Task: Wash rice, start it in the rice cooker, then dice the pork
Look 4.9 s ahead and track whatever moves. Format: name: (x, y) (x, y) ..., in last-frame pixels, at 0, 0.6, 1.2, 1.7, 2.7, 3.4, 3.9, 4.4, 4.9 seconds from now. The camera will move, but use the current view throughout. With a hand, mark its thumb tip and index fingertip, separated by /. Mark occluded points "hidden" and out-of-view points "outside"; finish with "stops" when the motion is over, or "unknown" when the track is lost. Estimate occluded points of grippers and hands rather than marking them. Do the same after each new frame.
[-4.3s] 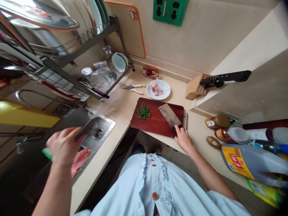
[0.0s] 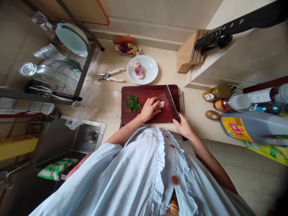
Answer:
steel cleaver with black handle: (173, 105) (169, 112) (168, 116) (164, 109) (171, 116) (170, 109) (165, 111) (169, 109) (165, 109)
left hand: (161, 110)/(160, 103) (165, 111)/(164, 105) (164, 110)/(164, 108) stops
right hand: (173, 119)/(173, 112) (175, 127)/(175, 118) (177, 131)/(175, 122) (172, 123)/(172, 115) (179, 130)/(176, 123) (175, 122)/(173, 116) (174, 125)/(172, 118) (176, 123)/(174, 116) (174, 122)/(171, 116)

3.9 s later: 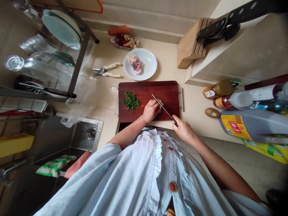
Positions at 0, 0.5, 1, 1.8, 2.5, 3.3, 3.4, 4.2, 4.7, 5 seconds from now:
steel cleaver with black handle: (164, 109) (168, 106) (164, 106) (167, 105) (159, 104) (167, 111) (168, 113) (157, 103) (167, 110) (168, 113)
right hand: (173, 122)/(171, 115) (174, 121)/(173, 114) (172, 120)/(170, 114) (175, 121)/(172, 115) (171, 119)/(169, 113) (178, 125)/(174, 118) (179, 128)/(175, 121) (168, 118)/(166, 112) (177, 124)/(174, 118) (178, 127)/(174, 122)

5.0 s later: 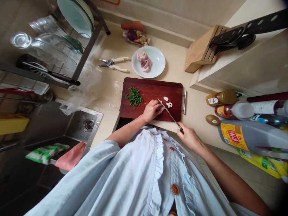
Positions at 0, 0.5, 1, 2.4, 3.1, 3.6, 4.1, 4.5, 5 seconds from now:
steel cleaver with black handle: (170, 114) (163, 103) (164, 102) (166, 106) (164, 104) (164, 106) (169, 108) (170, 114) (169, 111)
right hand: (178, 129)/(175, 123) (171, 120)/(169, 115) (170, 117)/(168, 115) (172, 120)/(169, 116) (168, 118)/(166, 115) (169, 121)/(168, 116) (176, 124)/(172, 119) (177, 130)/(173, 126) (174, 124)/(170, 120)

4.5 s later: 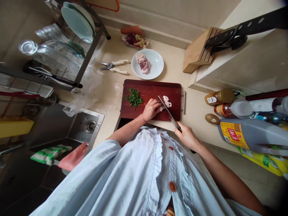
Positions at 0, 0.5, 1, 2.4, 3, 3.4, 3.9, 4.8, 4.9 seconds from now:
steel cleaver with black handle: (170, 113) (168, 111) (161, 102) (164, 107) (162, 107) (173, 99) (168, 107) (171, 106) (173, 105)
left hand: (161, 107)/(161, 107) (161, 107)/(161, 107) (161, 107)/(160, 107) (162, 107)/(163, 105) (157, 107)/(156, 107) (160, 105)/(160, 106) (156, 101)/(156, 103) (156, 94)/(158, 97) (157, 94)/(160, 96)
right hand: (176, 129)/(173, 126) (173, 123)/(170, 120) (169, 118)/(166, 116) (171, 121)/(170, 116) (169, 119)/(168, 113) (176, 118)/(174, 115) (173, 122)/(172, 122) (173, 122)/(172, 119) (174, 121)/(173, 118)

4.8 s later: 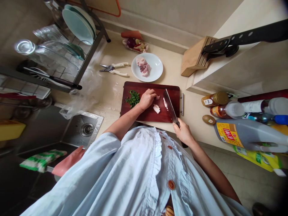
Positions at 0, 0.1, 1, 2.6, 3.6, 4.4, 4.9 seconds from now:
steel cleaver with black handle: (171, 107) (173, 107) (167, 105) (173, 105) (171, 106) (167, 112) (163, 113)

